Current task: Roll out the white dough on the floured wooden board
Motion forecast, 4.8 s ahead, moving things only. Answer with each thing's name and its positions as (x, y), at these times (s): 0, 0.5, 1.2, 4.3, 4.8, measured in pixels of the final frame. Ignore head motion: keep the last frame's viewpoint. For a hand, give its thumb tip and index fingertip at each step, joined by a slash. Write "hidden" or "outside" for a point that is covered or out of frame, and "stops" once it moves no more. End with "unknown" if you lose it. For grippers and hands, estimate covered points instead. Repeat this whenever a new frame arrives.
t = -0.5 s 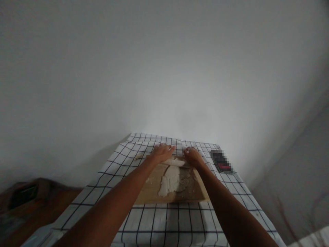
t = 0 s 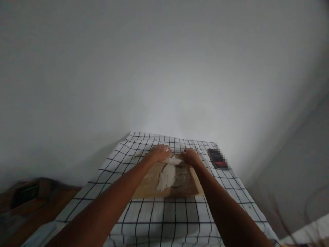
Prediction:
wooden rolling pin: (175, 161) (174, 169) (172, 182) (176, 164) (176, 164)
left hand: (170, 152)/(170, 152) (166, 163)/(171, 159) (167, 170)/(169, 164) (170, 158)/(172, 152) (170, 158)/(172, 154)
right hand: (183, 152)/(184, 153) (184, 165)/(184, 164) (182, 170)/(182, 168) (181, 154)/(180, 154) (185, 156)/(184, 156)

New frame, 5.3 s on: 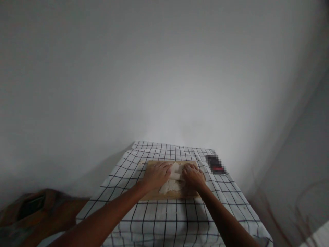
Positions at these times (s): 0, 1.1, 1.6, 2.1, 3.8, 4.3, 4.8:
wooden rolling pin: (176, 176) (178, 167) (178, 167) (177, 171) (178, 171) (178, 168) (178, 173)
left hand: (170, 171)/(174, 166) (176, 153)/(171, 160) (174, 156)/(170, 160) unknown

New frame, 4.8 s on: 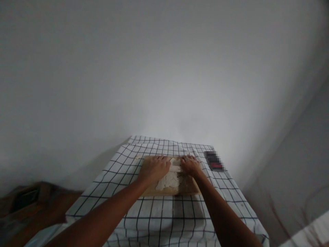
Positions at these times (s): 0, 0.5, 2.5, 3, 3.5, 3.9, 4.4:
left hand: (168, 162)/(170, 159) (174, 183)/(174, 169) (172, 157)/(170, 152) (166, 164)/(165, 155) (168, 157)/(169, 151) (171, 152)/(171, 147) (165, 161)/(166, 155)

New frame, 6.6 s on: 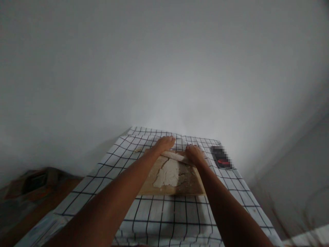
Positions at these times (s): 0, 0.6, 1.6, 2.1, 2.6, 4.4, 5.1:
wooden rolling pin: (176, 157) (175, 161) (171, 180) (177, 162) (178, 156) stops
left hand: (174, 139)/(172, 142) (171, 148)/(170, 147) (166, 161)/(169, 157) (173, 151)/(173, 151) (178, 139)/(174, 143) (175, 146)/(172, 149) (177, 144)/(172, 147)
right hand: (188, 150)/(188, 150) (187, 154)/(188, 153) (181, 174)/(184, 168) (188, 154)/(188, 156) (189, 140)/(189, 142) (190, 148)/(190, 150) (189, 146)/(189, 149)

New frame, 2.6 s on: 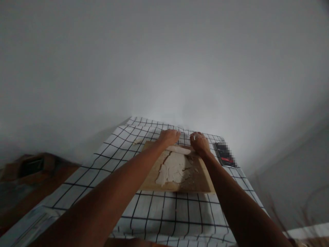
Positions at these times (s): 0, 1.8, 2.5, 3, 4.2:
wooden rolling pin: (179, 150) (180, 154) (180, 152) (178, 152) (182, 160)
left hand: (181, 132)/(176, 136) (177, 140)/(174, 142) (179, 138)/(174, 140) (177, 139)/(172, 141) (176, 149)/(176, 146)
right hand: (193, 135)/(192, 136) (193, 143)/(192, 145) (192, 140)/(191, 144) (191, 140)/(190, 143) (193, 154)/(193, 152)

